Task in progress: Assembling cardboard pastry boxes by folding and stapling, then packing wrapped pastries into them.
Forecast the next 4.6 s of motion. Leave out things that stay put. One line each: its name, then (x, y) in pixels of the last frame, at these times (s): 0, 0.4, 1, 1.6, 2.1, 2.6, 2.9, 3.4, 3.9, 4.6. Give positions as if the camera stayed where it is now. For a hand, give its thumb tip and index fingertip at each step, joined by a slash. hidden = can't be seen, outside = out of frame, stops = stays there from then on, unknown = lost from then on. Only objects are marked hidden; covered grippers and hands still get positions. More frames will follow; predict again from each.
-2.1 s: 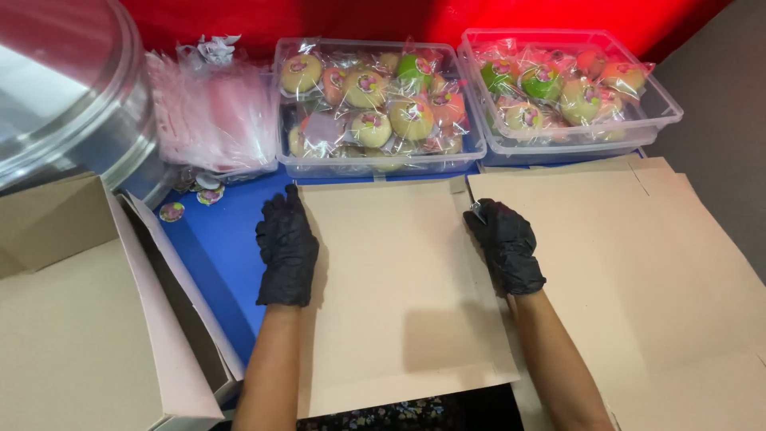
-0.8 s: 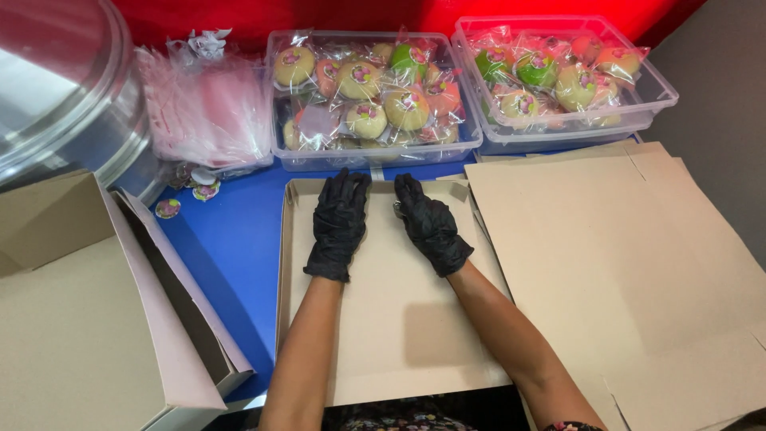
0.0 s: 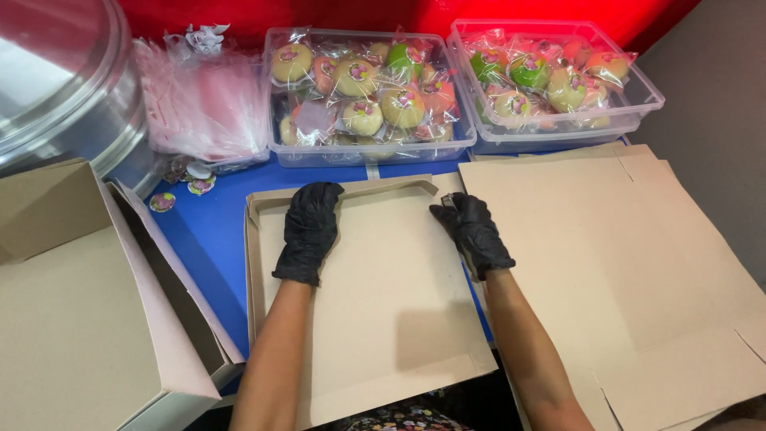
shallow cardboard box lid: (359, 291) (360, 298) (351, 304) (353, 311) (368, 214) (410, 262) (410, 281) (410, 289) stops
small metal stapler: (449, 202) (438, 206) (433, 199) (441, 193) (539, 166) (535, 167) (485, 188) (411, 194) (332, 201) (381, 214)
left hand: (334, 206)/(338, 183) (391, 205)/(397, 184) (409, 195)/(417, 182) (413, 186)/(424, 180) (318, 69)/(345, 48) (279, 154)/(287, 138) (317, 181)/(314, 180) (318, 181)/(316, 182) (322, 187)/(317, 190) (324, 190)/(310, 192)
right hand: (432, 210)/(444, 204) (427, 210)/(435, 198) (416, 207)/(427, 199) (426, 199)/(434, 194) (515, 173)/(502, 165) (503, 181)/(517, 165) (477, 194)/(483, 176) (405, 216)/(405, 198) (332, 209)/(330, 190) (395, 178)/(372, 188)

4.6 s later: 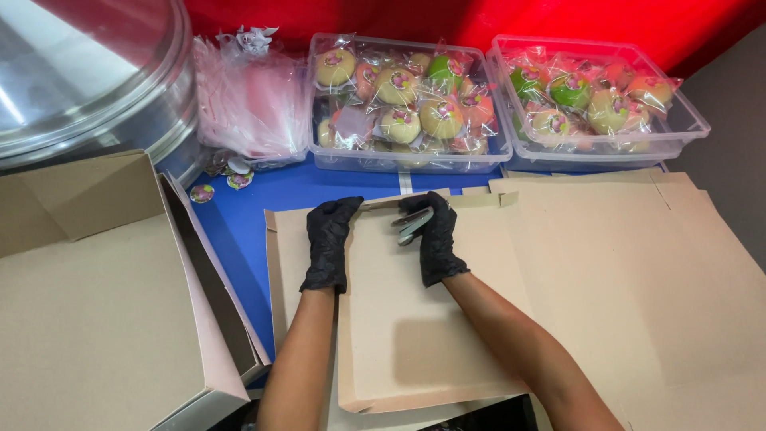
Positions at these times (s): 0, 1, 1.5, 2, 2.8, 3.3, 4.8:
small metal stapler: (413, 224) (399, 209) (396, 214) (382, 211) (381, 206) (383, 206) (502, 185)
left hand: (357, 195)/(343, 196) (362, 193)/(345, 194) (360, 191)/(350, 196) (359, 196)/(351, 200) (357, 199)/(352, 199) (376, 225)/(370, 196) (389, 208)/(392, 199)
right hand: (430, 189)/(406, 198) (395, 209)/(397, 197) (387, 216)/(392, 191) (370, 219)/(376, 200) (361, 213)/(368, 209) (368, 214)/(375, 203) (488, 196)/(497, 183)

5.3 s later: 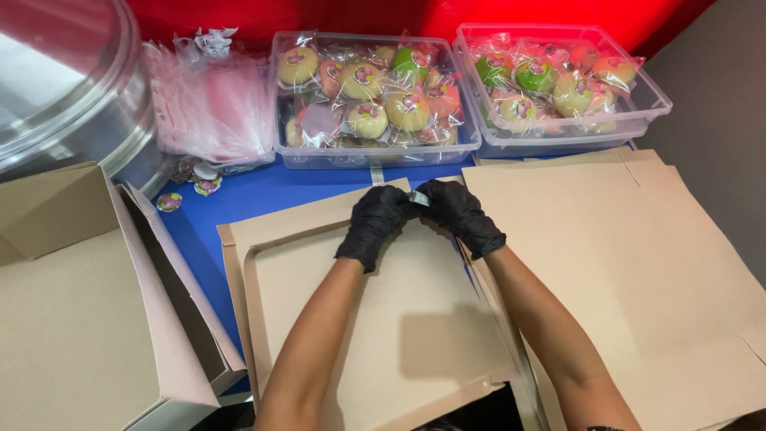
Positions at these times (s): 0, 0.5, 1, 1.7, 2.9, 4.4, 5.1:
shallow cardboard box lid: (371, 326) (369, 325) (372, 327) (373, 326) (373, 327) (380, 305) (405, 245)
small metal stapler: (419, 198) (422, 189) (434, 189) (427, 196) (422, 194) (493, 174) (540, 179)
left hand: (418, 207)/(413, 203) (407, 202)/(408, 194) (406, 208)/(405, 194) (402, 213)/(402, 192) (412, 220)/(405, 168) (404, 186)/(417, 152) (298, 144)/(313, 110)
right hand: (418, 210)/(418, 191) (410, 203)/(419, 193) (427, 165)/(412, 176) (421, 205)/(423, 189) (410, 207)/(415, 200) (474, 167)/(478, 159) (512, 173)/(519, 165)

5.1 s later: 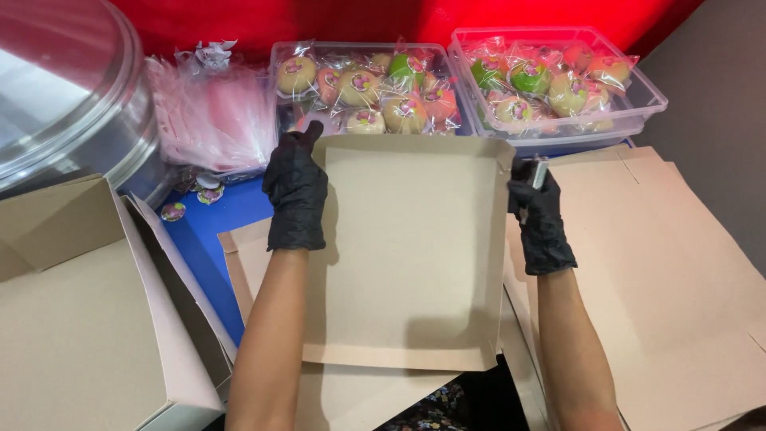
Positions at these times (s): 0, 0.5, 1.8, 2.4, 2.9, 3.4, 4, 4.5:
shallow cardboard box lid: (405, 251) (398, 305) (412, 304) (437, 303) (441, 301) (445, 298) stops
small metal stapler: (536, 182) (478, 182) (422, 181) (371, 212) (405, 199) (391, 194) (382, 194) (377, 194)
left hand: (295, 155)/(309, 121) (377, 190)/(376, 169) (349, 181)/(346, 177) (359, 205)/(353, 210) (359, 196)/(355, 199) (358, 197)/(356, 197) (350, 197)/(356, 195) (347, 200)/(355, 197)
right hand: (508, 177)/(515, 169) (457, 191)/(465, 184) (414, 194)/(426, 174) (370, 218)/(374, 201) (405, 171)/(398, 183) (370, 203)/(374, 186) (359, 210)/(367, 202) (351, 206)/(362, 202)

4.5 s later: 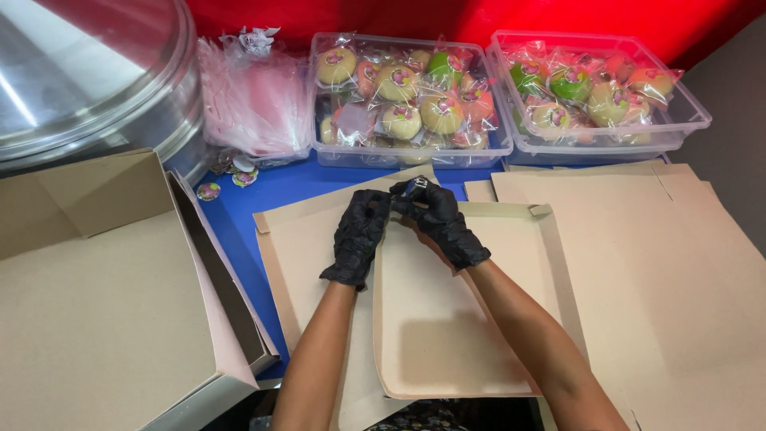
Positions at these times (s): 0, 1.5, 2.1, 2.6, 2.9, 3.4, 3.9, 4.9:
left hand: (381, 194)/(387, 193) (387, 198)/(387, 196) (387, 197)/(388, 198) (388, 197)/(382, 196) (391, 197)/(392, 186) (393, 216)/(379, 189) (393, 229)/(387, 194) (414, 213)/(407, 187)

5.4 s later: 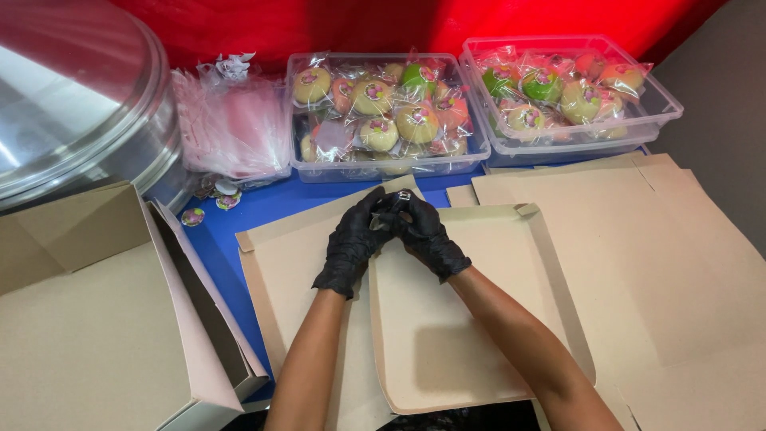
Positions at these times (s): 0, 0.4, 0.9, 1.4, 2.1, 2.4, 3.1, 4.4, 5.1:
shallow cardboard box lid: (470, 308) (462, 309) (456, 310) (417, 320) (376, 339) (377, 339) (379, 340) stops
small metal stapler: (399, 200) (450, 186) (474, 187) (480, 216) (438, 231) (479, 222) (461, 216) (438, 215) (441, 215)
left hand: (393, 227)/(384, 192) (376, 228)/(379, 202) (371, 226)/(376, 211) (360, 219)/(362, 209) (421, 232)/(418, 224) (416, 234)/(417, 224) (416, 230)/(423, 217) (417, 227)/(417, 219) (434, 242)/(426, 199)
right hand: (387, 205)/(387, 209) (436, 199)/(438, 183) (468, 188)/(469, 182) (467, 226)/(472, 214) (433, 233)/(437, 232) (468, 207)/(455, 211) (440, 226)/(446, 200) (421, 235)/(425, 223) (423, 235)/(427, 224)

